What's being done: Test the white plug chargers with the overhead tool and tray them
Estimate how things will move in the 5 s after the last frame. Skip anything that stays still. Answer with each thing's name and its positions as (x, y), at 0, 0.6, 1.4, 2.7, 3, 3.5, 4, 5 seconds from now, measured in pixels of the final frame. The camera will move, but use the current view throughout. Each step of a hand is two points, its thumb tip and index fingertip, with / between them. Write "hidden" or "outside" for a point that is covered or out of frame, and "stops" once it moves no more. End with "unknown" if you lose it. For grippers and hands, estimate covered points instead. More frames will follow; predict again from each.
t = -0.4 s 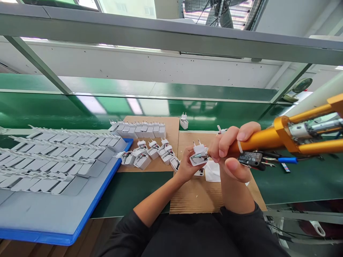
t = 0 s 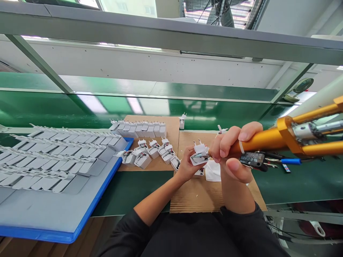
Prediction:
orange overhead dispensing tool: (284, 136) (287, 136) (281, 133) (275, 131) (275, 130) (280, 135) (274, 132) (269, 133)
white plug charger: (199, 156) (190, 153) hidden hidden hidden (152, 164) stops
white plug charger: (182, 122) (182, 122) (182, 122) (202, 138) (201, 139) (200, 140) (199, 149) (200, 149)
left hand: (208, 164)/(199, 150) (195, 160)/(189, 149) (163, 154)/(151, 145) (198, 140)/(201, 136) (200, 146)/(201, 141) (198, 147)/(198, 138) (196, 156)/(197, 146) (196, 156)/(198, 147)
right hand: (228, 163)/(242, 144) (252, 184)/(247, 143) (272, 166)/(254, 136) (262, 157)/(253, 133) (261, 158)/(254, 132) (249, 163)/(254, 138) (231, 160)/(243, 140) (223, 156)/(243, 143)

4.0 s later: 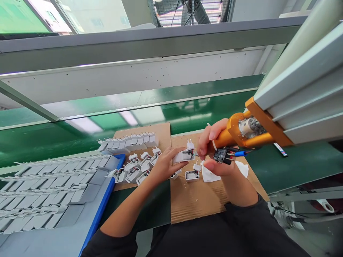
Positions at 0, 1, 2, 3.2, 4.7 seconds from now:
orange overhead dispensing tool: (238, 130) (237, 131) (244, 142) (249, 144) (250, 146)
white plug charger: (185, 155) (186, 154) (178, 164) (174, 173) (174, 171)
left hand: (186, 160)/(186, 150) (186, 161)/(187, 151) (188, 166)/(183, 156) (197, 170)/(188, 159) (198, 169)/(188, 156)
right hand: (201, 168)/(212, 143) (197, 163)/(212, 147) (198, 185)/(212, 153) (196, 183)/(212, 154) (198, 180)/(211, 155)

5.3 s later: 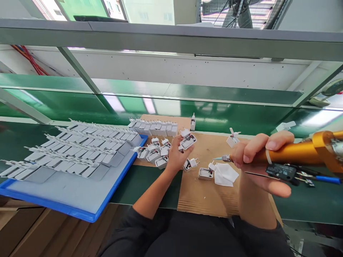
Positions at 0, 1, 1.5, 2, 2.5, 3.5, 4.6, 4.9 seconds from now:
orange overhead dispensing tool: (323, 151) (311, 147) (308, 145) (303, 145) (305, 141) (303, 143) (306, 146) (315, 150)
white plug charger: (188, 141) (184, 134) stops
white plug charger: (193, 123) (193, 123) (202, 130) (212, 139) (215, 139) (210, 154) (208, 155) (205, 157)
left hand: (192, 147)/(185, 138) (182, 141)/(182, 133) (198, 125)/(194, 114) (209, 142)/(213, 136) (214, 146)/(213, 140) (208, 161)/(213, 151) (207, 161)/(211, 151) (204, 164)/(207, 153)
right hand: (284, 198)/(271, 151) (295, 186)/(278, 147) (291, 180)/(280, 142) (284, 178)/(267, 141) (271, 166)/(273, 141) (251, 164)/(269, 148) (251, 172)/(269, 150) (253, 176)/(271, 152)

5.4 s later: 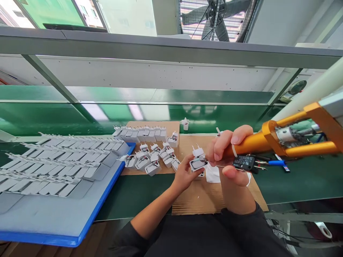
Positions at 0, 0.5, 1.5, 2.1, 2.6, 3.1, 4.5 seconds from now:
orange overhead dispensing tool: (272, 138) (280, 143) (280, 143) (281, 143) (280, 142) (279, 138) hidden
white plug charger: (198, 161) (197, 163) (194, 162) (195, 162) (196, 160) (198, 145) (205, 142)
white plug charger: (185, 124) (185, 124) (185, 124) (185, 124) (185, 124) (185, 124) (227, 125)
left hand: (205, 169)/(199, 157) (208, 170)/(202, 156) (209, 170)/(203, 156) (208, 169)/(201, 158) (207, 168)/(202, 156) (194, 154)/(197, 145) (201, 139)/(206, 138)
right hand: (222, 173)/(235, 147) (222, 171)/(239, 148) (226, 170)/(241, 150) (227, 168)/(241, 149) (231, 173)/(242, 149) (266, 175)/(251, 144) unknown

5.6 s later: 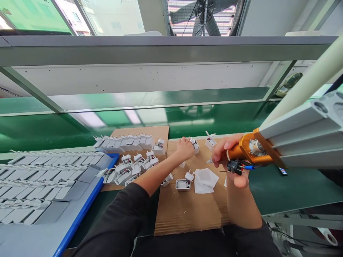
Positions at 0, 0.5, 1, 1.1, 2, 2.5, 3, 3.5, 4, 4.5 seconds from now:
orange overhead dispensing tool: (249, 148) (251, 147) (252, 145) (251, 145) (236, 159) (227, 153) (229, 155) (228, 157) (229, 161) (214, 174)
white plug charger: (195, 146) (201, 144) (203, 139) (202, 138) (145, 173) (144, 182) (150, 184) (150, 185) (138, 191) hidden
left hand: (192, 147)/(192, 145) (199, 147)/(196, 147) (207, 140)/(205, 143) (205, 140)/(204, 143) (170, 173)/(173, 159) (173, 175)/(176, 161) (174, 176)/(176, 162) (174, 176)/(177, 162) (172, 179)/(174, 165) (178, 183)/(174, 167)
right hand: (240, 189)/(228, 150) (242, 185)/(229, 149) (242, 186)/(231, 147) (240, 184)/(229, 147) (193, 195)/(205, 165) (181, 185)/(197, 162) (184, 181)/(196, 166) (183, 184)/(196, 166) (180, 196)/(198, 167) (155, 216)/(182, 179)

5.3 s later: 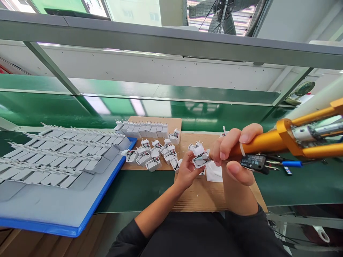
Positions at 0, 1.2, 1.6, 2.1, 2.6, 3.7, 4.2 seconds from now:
orange overhead dispensing tool: (287, 138) (292, 140) (291, 139) (288, 138) (283, 144) (291, 139) (284, 137)
white plug charger: (201, 158) (200, 157) (201, 157) (201, 157) (165, 166) (185, 164) (185, 164)
left hand: (206, 167)/(199, 153) (206, 166)/(200, 153) (206, 166)/(200, 153) (206, 165)/(200, 153) (167, 178)/(162, 169) (229, 141)/(219, 127) (221, 144)/(232, 131)
right hand: (228, 164)/(243, 145) (229, 163)/(247, 146) (230, 163)/(247, 146) (232, 167)/(247, 145) (280, 189)/(258, 148) (286, 168)/(267, 140) (278, 163)/(265, 136)

